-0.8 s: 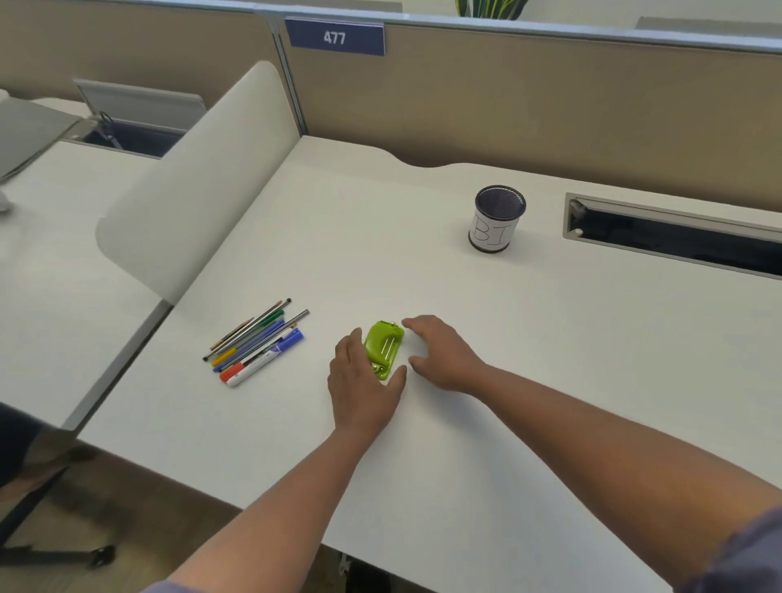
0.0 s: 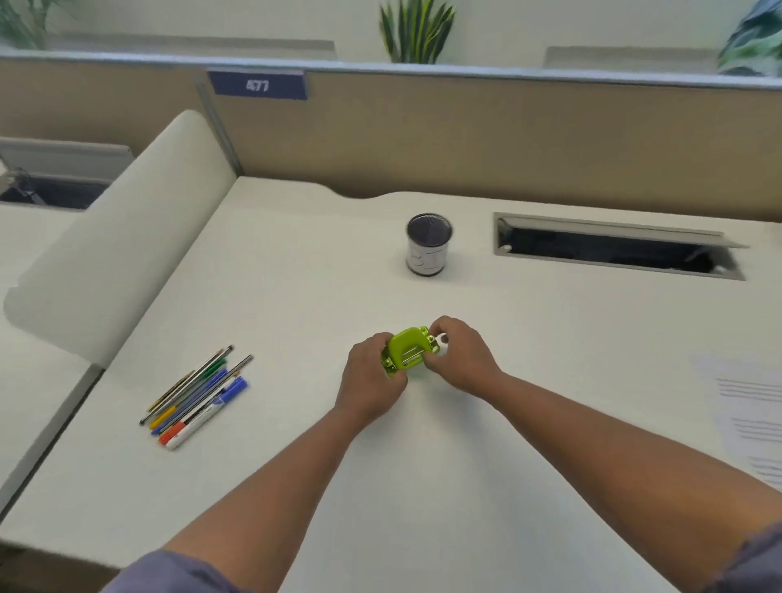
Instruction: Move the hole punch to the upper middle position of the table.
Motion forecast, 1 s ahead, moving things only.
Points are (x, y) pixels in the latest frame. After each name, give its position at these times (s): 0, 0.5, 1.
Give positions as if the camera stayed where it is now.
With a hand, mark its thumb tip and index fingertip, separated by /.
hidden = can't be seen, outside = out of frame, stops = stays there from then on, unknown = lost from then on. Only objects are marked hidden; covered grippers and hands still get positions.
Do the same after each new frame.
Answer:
green hole punch: (409, 348) (529, 312) (531, 304)
left hand: (398, 375)/(399, 352) (505, 326)/(517, 305) (504, 317)/(521, 305)
right hand: (426, 357)/(430, 340) (538, 328)/(551, 316) (537, 320)/(549, 310)

